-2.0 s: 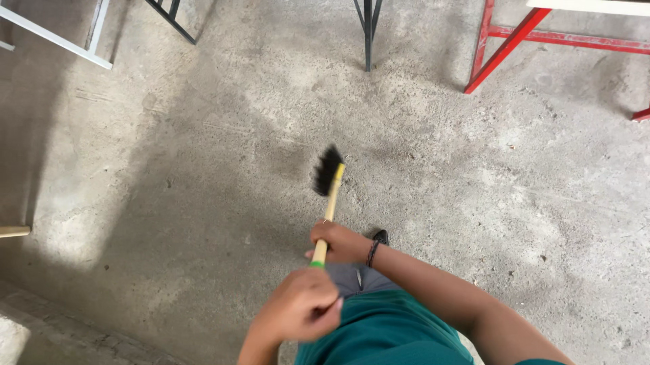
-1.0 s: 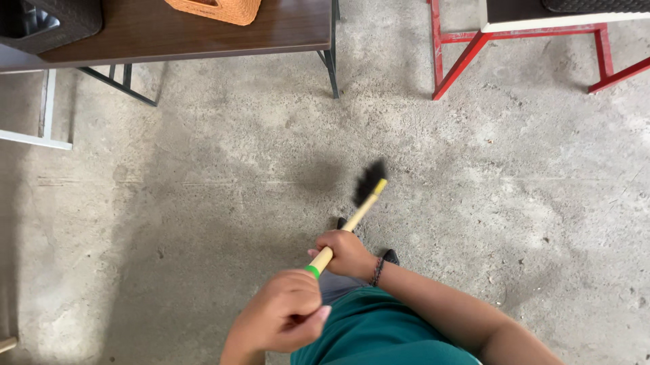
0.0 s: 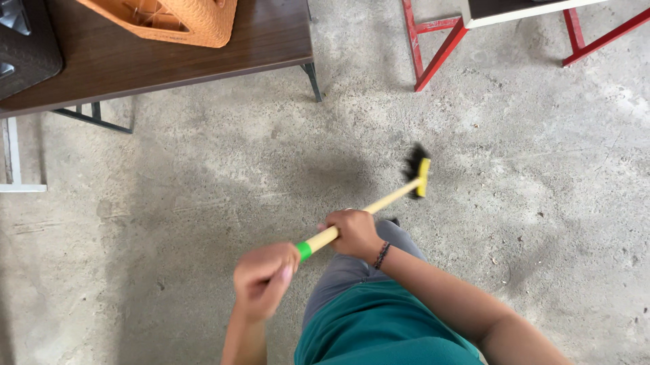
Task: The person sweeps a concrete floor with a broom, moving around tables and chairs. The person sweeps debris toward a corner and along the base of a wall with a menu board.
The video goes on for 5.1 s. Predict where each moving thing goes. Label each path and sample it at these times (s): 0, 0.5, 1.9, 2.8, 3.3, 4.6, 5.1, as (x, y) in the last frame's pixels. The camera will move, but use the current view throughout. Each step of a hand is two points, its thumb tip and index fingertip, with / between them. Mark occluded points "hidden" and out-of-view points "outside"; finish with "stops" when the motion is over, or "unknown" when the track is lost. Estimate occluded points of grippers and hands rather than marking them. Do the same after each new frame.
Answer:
broom with wooden handle and black bristles: (381, 204) (382, 151) (368, 56) (422, 81) (411, 51) (523, 125) (613, 168)
left hand: (290, 268)/(277, 283) (405, 205)/(385, 210) (319, 58)/(298, 65) (353, 75)/(341, 85) (428, 81)/(415, 73) (552, 141)/(521, 134) (619, 111)/(582, 112)
right hand: (320, 230)/(333, 233) (359, 185)/(367, 188) (318, 103)/(324, 104) (365, 104)/(373, 109) (372, 112)/(375, 113) (458, 147)/(462, 150) (513, 154)/(515, 161)

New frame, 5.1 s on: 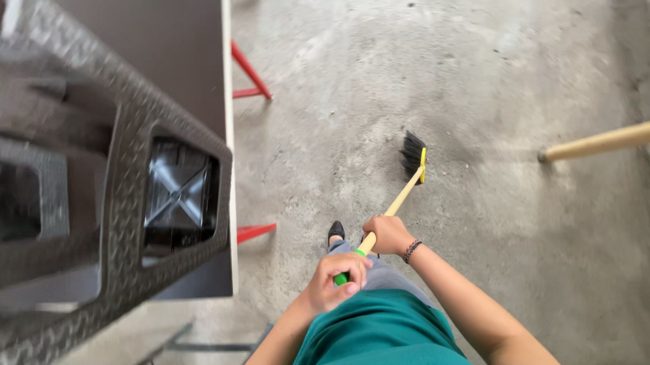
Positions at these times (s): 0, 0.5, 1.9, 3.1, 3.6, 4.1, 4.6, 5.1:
broom with wooden handle and black bristles: (396, 204) (443, 272) (465, 189) (519, 109) (576, 107) (521, 81) (591, 61) (583, 51)
left hand: (363, 289)/(353, 287) (402, 274)/(381, 273) (478, 243)/(468, 239) (530, 185)/(524, 180) (571, 132)/(561, 122) (522, 130)/(517, 126) (594, 94)/(588, 87) (603, 78)/(594, 73)
right hand: (366, 245)/(372, 240) (385, 264)/(393, 268) (424, 205)/(428, 212) (480, 139)/(488, 146) (509, 131)/(515, 142) (479, 108)/(488, 116) (530, 93)/(535, 101) (531, 85)/(540, 91)

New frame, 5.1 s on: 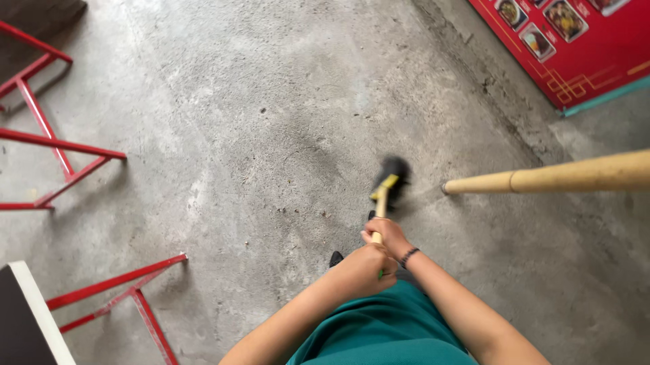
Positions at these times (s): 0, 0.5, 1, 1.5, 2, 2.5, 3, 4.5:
broom with wooden handle and black bristles: (380, 212) (318, 183) (317, 316) (310, 271) outside (286, 364) (244, 352) outside
left hand: (390, 280)/(380, 279) (379, 254)/(367, 262) (365, 350)/outside (354, 339)/(353, 348) outside outside outside outside
right hand: (364, 234)/(374, 237) (326, 225)/(336, 219) (368, 331)/(363, 328) (352, 282)/(349, 277) outside (326, 352)/(325, 347) outside outside

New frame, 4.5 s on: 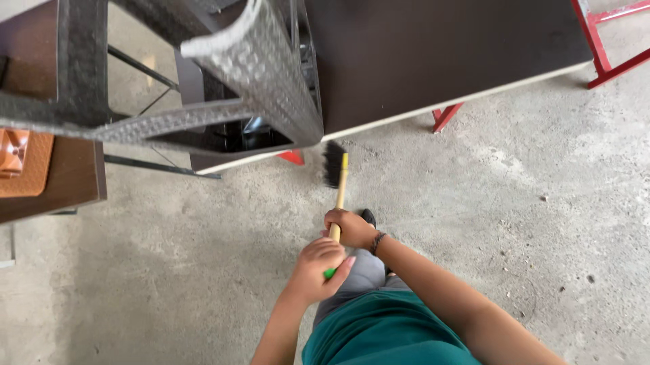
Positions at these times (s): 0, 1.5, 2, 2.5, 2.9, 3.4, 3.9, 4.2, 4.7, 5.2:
broom with wooden handle and black bristles: (339, 203) (505, 182) (544, 170) (538, 202) (625, 218) outside (622, 219) outside (564, 263) outside
left hand: (353, 260)/(335, 267) (506, 218)/(485, 216) (555, 197)/(538, 199) (553, 244)/(531, 237) (607, 251)/(587, 238) outside (586, 206)/(597, 194) (613, 195)/(630, 184) (569, 207)/(583, 196) (612, 224)/(630, 213)
right hand: (324, 233)/(331, 228) (459, 206)/(465, 210) (461, 193)/(470, 199) (475, 224)/(480, 224) (529, 221)/(534, 229) (568, 220)/(555, 230) (574, 189)/(560, 196) (605, 196)/(587, 202) (527, 220)/(518, 223) (608, 224)/(591, 228)

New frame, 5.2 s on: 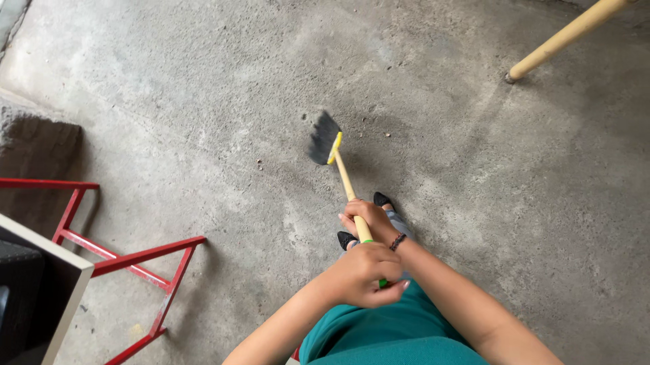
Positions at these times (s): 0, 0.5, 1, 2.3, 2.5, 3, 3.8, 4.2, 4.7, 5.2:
broom with wooden handle and black bristles: (349, 193) (456, 183) (384, 113) (373, 47) (399, 36) (417, 64) (426, 28) (522, 34) outside outside
left hand: (403, 286)/(385, 284) (445, 231)/(427, 228) (446, 185)/(444, 185) (432, 107)/(427, 105) (437, 89)/(431, 89) (420, 96)/(413, 95) (431, 65)/(421, 61) (489, 46)/(482, 43) (498, 57)/(489, 56) outside
right hand: (340, 218)/(350, 221) (417, 203)/(428, 210) (375, 157)/(387, 156) (363, 94)/(377, 95) (378, 83)/(391, 87) (390, 106)/(399, 109) (393, 69)/(400, 78) (468, 68)/(476, 80) (428, 37)/(441, 38) (477, 13)/(487, 18)

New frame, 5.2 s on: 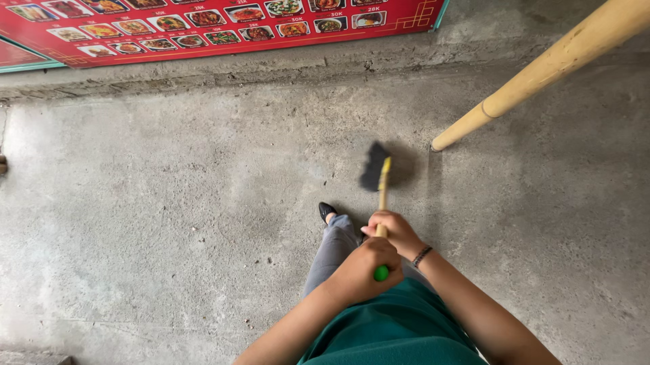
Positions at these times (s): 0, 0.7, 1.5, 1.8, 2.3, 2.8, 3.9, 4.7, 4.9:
broom with wooden handle and black bristles: (383, 203) (323, 172) (332, 100) (278, 122) (231, 118) (299, 58) (251, 48) (228, 136) (222, 155)
left hand: (399, 275)/(389, 274) (378, 212)/(377, 212) (310, 144)/(299, 146) (302, 153)/(296, 154) (281, 133)/(275, 137) (271, 81)/(258, 89) (262, 43)/(258, 51) (276, 89)/(275, 95) (253, 112)/(258, 124)
right hand: (363, 231)/(374, 230) (328, 200)/(335, 196) (323, 135)/(331, 138) (284, 154)/(289, 151) (248, 146)/(249, 139) (296, 103)/(302, 103) (271, 80)/(275, 82) (254, 142)/(256, 138) (258, 170)/(259, 163)

